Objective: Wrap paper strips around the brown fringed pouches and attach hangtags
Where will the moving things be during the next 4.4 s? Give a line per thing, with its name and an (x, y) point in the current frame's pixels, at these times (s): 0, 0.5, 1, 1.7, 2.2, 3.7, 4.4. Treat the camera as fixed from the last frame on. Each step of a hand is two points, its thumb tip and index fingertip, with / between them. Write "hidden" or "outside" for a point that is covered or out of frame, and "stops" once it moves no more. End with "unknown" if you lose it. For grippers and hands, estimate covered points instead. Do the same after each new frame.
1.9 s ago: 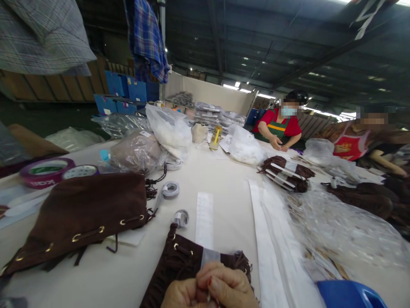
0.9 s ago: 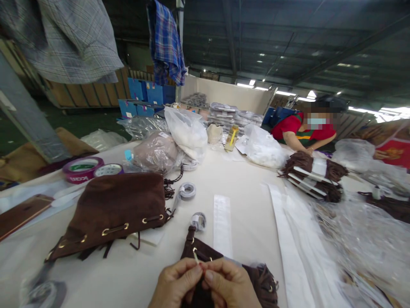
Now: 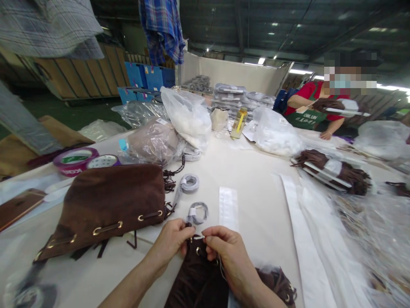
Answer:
brown fringed pouch with paper band: (215, 282) (204, 278) (193, 279) (190, 277) (196, 280) (195, 289) (196, 287)
left hand: (196, 226)/(190, 237) (193, 227)/(191, 235) (192, 226)/(190, 234) (192, 226)/(188, 236) (188, 243)/(188, 247) (172, 234)/(169, 247) (172, 235)/(174, 234)
right hand: (205, 238)/(203, 236) (201, 235)/(199, 236) (195, 235)/(193, 237) (194, 237)/(193, 242) (194, 239)/(194, 242) (188, 244)/(183, 249) (184, 239)/(182, 247)

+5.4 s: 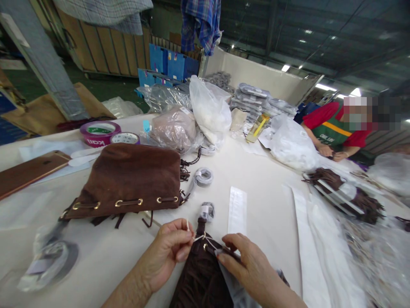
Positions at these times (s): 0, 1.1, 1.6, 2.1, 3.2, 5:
hangtag with white string: (236, 278) (212, 257) (214, 253) (232, 255) (208, 283) (174, 241)
left hand: (195, 237)/(191, 237) (181, 243)/(175, 249) (183, 244)/(176, 249) (170, 248)/(173, 248) (166, 242)/(170, 221) unknown
right hand: (223, 254)/(220, 246) (225, 242)/(221, 245) (213, 249)/(211, 246) (233, 246)/(222, 249) (203, 274)/(201, 273) (180, 268)/(177, 276)

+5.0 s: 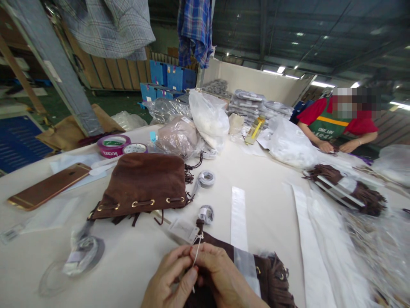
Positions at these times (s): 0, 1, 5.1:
brown fringed pouch with paper band: (237, 272) (226, 275) hidden
hangtag with white string: (183, 231) (187, 243) hidden
right hand: (190, 252)/(188, 259) (214, 249)/(207, 237) unknown

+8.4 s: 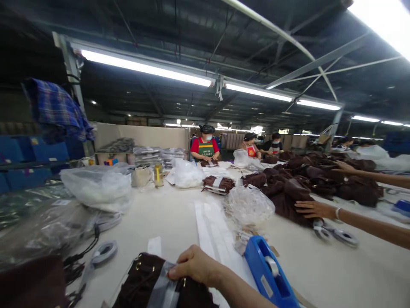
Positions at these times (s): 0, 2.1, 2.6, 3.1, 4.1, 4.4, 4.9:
brown fringed pouch with paper band: (163, 287) (219, 181) stops
brown fringed pouch: (29, 287) outside outside hidden outside outside outside

